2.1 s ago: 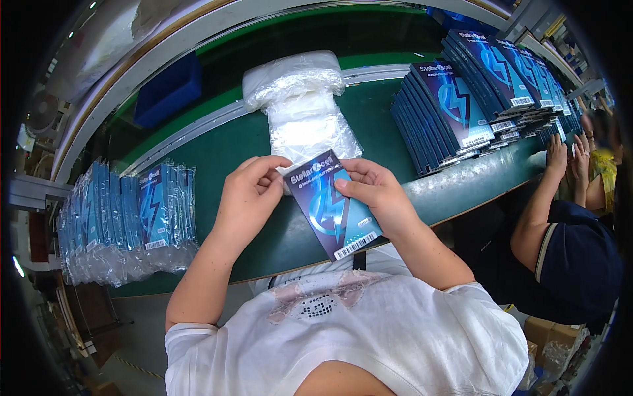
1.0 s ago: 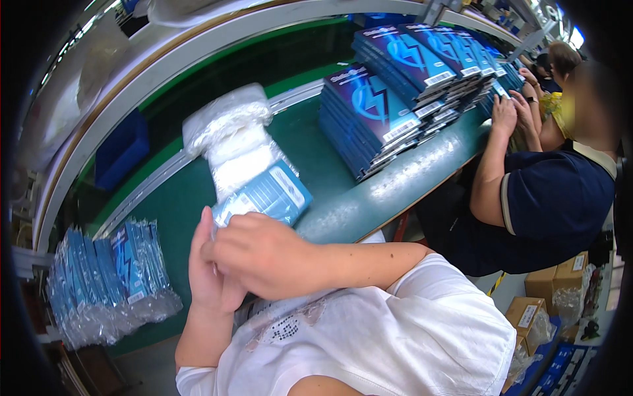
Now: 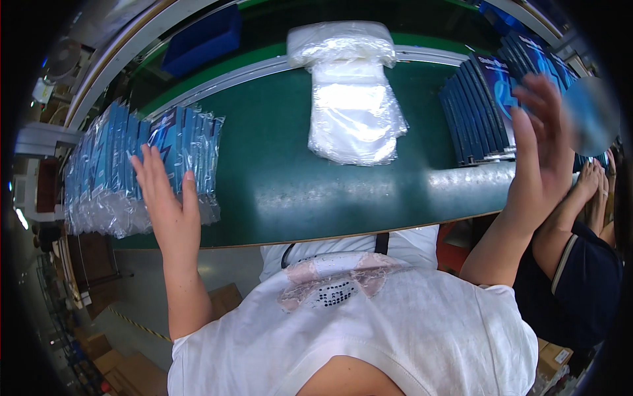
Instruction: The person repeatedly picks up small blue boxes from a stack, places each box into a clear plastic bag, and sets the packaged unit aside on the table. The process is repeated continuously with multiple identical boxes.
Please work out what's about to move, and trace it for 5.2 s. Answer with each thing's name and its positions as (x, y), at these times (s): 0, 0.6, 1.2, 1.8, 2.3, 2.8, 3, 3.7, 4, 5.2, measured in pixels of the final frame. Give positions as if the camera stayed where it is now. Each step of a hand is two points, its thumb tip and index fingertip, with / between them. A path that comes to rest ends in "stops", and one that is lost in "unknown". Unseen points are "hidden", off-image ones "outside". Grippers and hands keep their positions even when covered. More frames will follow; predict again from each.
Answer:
blue battery box: (500, 94) (491, 90) (364, 187) (375, 162) (370, 174) (379, 172) (372, 163) (476, 160) (303, 120) (155, 163)
blue battery box: hidden hidden (499, 106) (499, 106) (499, 106) (499, 106) (499, 106) (499, 106) (499, 106) (396, 189)
clear plastic bag: (353, 124) (363, 121) (360, 108) (362, 103) (360, 109) (367, 114) (372, 127) (447, 157) (296, 131) (156, 172)
left hand: (185, 172)/(156, 145) (334, 146)/(350, 128) (328, 150)/(339, 135) (332, 148)/(344, 133) (330, 117)/(330, 106) (342, 154)/(347, 129) (345, 137)/(339, 130) (352, 169)/(381, 164) (275, 170)/(288, 128) (333, 135)/(343, 119)
right hand: (519, 109)/(539, 81) (483, 115)/(508, 77) (379, 171)/(355, 142) (385, 150)/(386, 130) (377, 166)/(381, 140) (389, 158)/(396, 132) (388, 166)/(395, 155) (422, 157)/(417, 142) (309, 256)/(278, 245) (413, 161)/(390, 143)

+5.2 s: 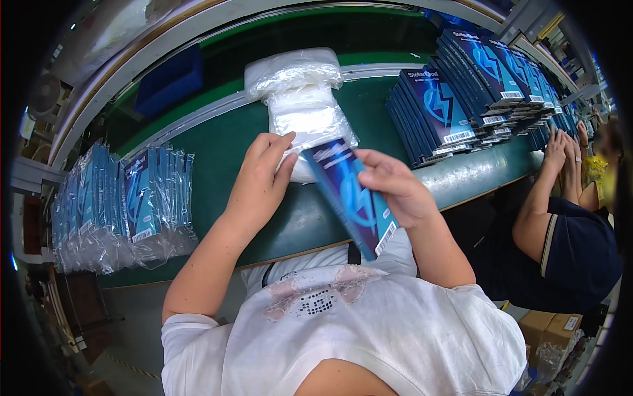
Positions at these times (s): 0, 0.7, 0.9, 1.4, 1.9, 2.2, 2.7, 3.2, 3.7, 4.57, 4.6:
blue battery box: (351, 198) (325, 179) (323, 161) (298, 124) (288, 152) (131, 169) (133, 185) stops
blue battery box: (438, 107) (438, 107) (438, 107) (438, 107) (438, 107) (438, 107) (432, 93) (402, 136) (342, 234) (348, 240) (347, 237)
clear plastic bag: (312, 137) (306, 128) (312, 130) (300, 130) (284, 161) (132, 175) (134, 194) stops
clear plastic bag: hidden hidden hidden hidden hidden (292, 143) (299, 148) (299, 146) (305, 145) (310, 148) (310, 148)
left hand: (290, 159)/(296, 143) (281, 161)/(285, 144) (290, 167)/(287, 145) (293, 162)/(311, 150) (243, 185)/(248, 143) (145, 206)/(114, 167) (282, 179)/(292, 160) (292, 175)/(303, 163) (290, 170)/(291, 163) (312, 185)/(311, 177) (311, 184)/(310, 177)
right hand: (362, 169)/(342, 158) (330, 158)/(332, 148) (335, 147)/(343, 154) (322, 177)/(327, 100) (284, 273)/(246, 260) (323, 207)/(300, 170) (418, 105)/(436, 79) (416, 113)/(388, 103) (353, 211)/(326, 187) (358, 215)/(333, 194) (358, 215)/(333, 193)

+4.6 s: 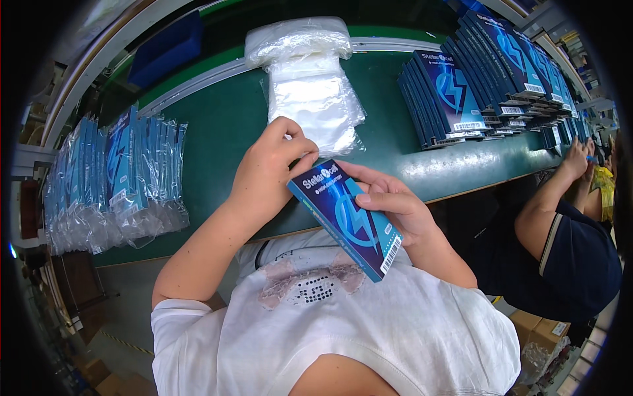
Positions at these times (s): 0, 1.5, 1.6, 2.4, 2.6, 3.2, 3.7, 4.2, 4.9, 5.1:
blue battery box: (347, 219) (327, 179) (326, 170) (331, 147) (256, 151) (108, 162) (125, 156) (125, 156) (116, 160) (115, 159)
clear plastic bag: (313, 119) (307, 115) (311, 126) (327, 153) (249, 161) (110, 171) (125, 166) (126, 167) (117, 170) (116, 169)
left hand: (312, 159)/(311, 151) (282, 158)/(284, 149) (291, 170)/(293, 167) (304, 168)/(324, 152) (239, 175)/(262, 137) (144, 224)/(110, 198) (101, 214)/(149, 181) (101, 196)/(153, 180) (97, 211)/(152, 188) (136, 250)/(168, 228)
right hand: (361, 196)/(335, 169) (338, 166)/(338, 146) (340, 162)/(343, 151) (380, 123)/(355, 113) (268, 242)/(225, 243) (182, 152)/(169, 112) (112, 96)/(138, 115) (138, 66)/(159, 90) (154, 105)/(173, 134) (195, 94)/(213, 131)

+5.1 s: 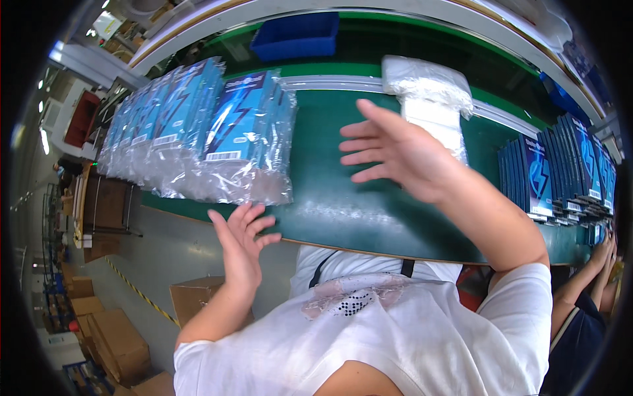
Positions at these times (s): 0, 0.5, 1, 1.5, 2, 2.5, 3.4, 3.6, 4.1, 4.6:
blue battery box: (538, 178) (528, 173) (524, 211) (446, 234) (433, 220) (439, 197) (491, 217) (458, 216) (239, 101) (244, 107)
blue battery box: hidden hidden (542, 187) (542, 187) (542, 187) (542, 187) (542, 187) (542, 187) (542, 187) (525, 176)
clear plastic bag: hidden (434, 162) (436, 161) (433, 153) (439, 147) (443, 150) (481, 219) (449, 218) (238, 112) (242, 116)
left hand: (218, 212)/(253, 203) (410, 182)/(421, 174) (410, 167)/(423, 157) (386, 177)/(408, 170) (407, 169)/(414, 164) (409, 171)/(418, 162) (442, 196)/(453, 201) (416, 207)/(433, 190) (248, 123)/(238, 98) (390, 174)/(400, 163)
right hand: (365, 101)/(346, 136) (514, 161)/(535, 144) (539, 175)/(506, 168) (459, 212)/(434, 191) (447, 198)/(420, 173) (449, 180)/(447, 176) (481, 213)/(484, 209) (385, 269)/(365, 252) (426, 232)/(422, 202) (512, 165)/(533, 154)

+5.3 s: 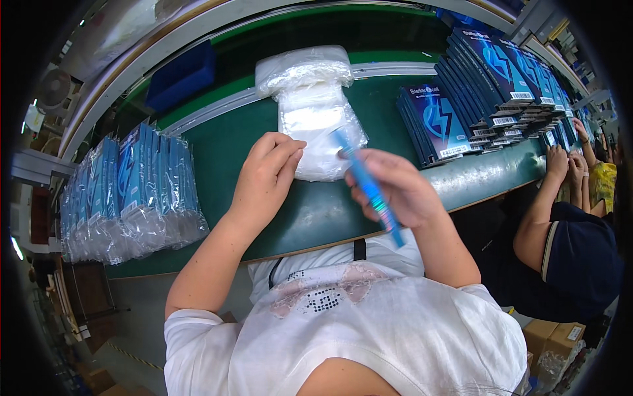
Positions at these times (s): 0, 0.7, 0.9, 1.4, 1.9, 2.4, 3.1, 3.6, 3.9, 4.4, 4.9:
blue battery box: (368, 188) (339, 180) (330, 169) (320, 128) (313, 158) (126, 164) stops
blue battery box: (437, 121) (437, 121) (437, 121) (437, 121) (437, 121) (437, 121) (418, 122) (328, 211) (344, 200) (336, 176) (325, 118)
clear plastic bag: (318, 142) (314, 125) (317, 129) (317, 120) (308, 166) (128, 173) stops
clear plastic bag: hidden hidden hidden hidden hidden (306, 145) (316, 143) (315, 135) (315, 136) (320, 134) (325, 123)
left hand: (299, 156)/(304, 147) (294, 168)/(302, 154) (296, 159)/(291, 143) (316, 160)/(331, 150) (283, 173)/(309, 155) (139, 180)/(123, 162) (292, 171)/(305, 157) (293, 165)/(299, 158) (289, 164)/(293, 160) (298, 170)/(293, 150) (323, 176)/(340, 162)
right hand: (372, 159)/(347, 155) (345, 156)/(341, 147) (344, 155)/(350, 160) (344, 165)/(341, 110) (292, 276)/(255, 268) (356, 173)/(344, 156) (401, 141)/(423, 101) (331, 182)/(312, 167) (347, 179)/(334, 160) (346, 163)/(351, 164) (343, 169)/(358, 100)

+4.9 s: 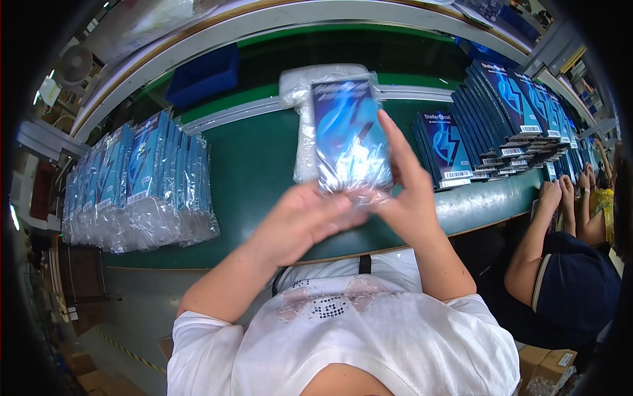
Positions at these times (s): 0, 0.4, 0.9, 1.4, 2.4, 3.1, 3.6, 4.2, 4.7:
blue battery box: (350, 137) (354, 177) (144, 154) (138, 159) (138, 159) (138, 159) (138, 159) (138, 159) hidden
blue battery box: (446, 146) (446, 146) (446, 146) (438, 135) (356, 207) (347, 186) (307, 181) (278, 145) (135, 155)
clear plastic bag: (350, 142) (346, 184) (146, 165) (138, 170) (138, 170) (138, 170) (138, 170) (138, 170) hidden
clear plastic bag: hidden hidden (328, 159) (338, 154) (335, 142) (338, 147) (295, 166) (274, 157) (137, 166)
left hand: (343, 192)/(358, 180) (309, 186)/(334, 176) (155, 181)/(147, 148) (327, 189)/(335, 177) (318, 157)/(317, 150) (319, 184)/(319, 171) (285, 181)/(300, 166) (251, 192)/(246, 142) (163, 169)/(136, 141)
right hand: (361, 187)/(382, 123) (321, 259)/(288, 253) (404, 161)/(394, 149) (429, 146)/(444, 124) (361, 189)/(341, 164) (355, 177)/(357, 176) (322, 233)/(337, 145) (305, 272)/(274, 235) (429, 132)/(435, 115)

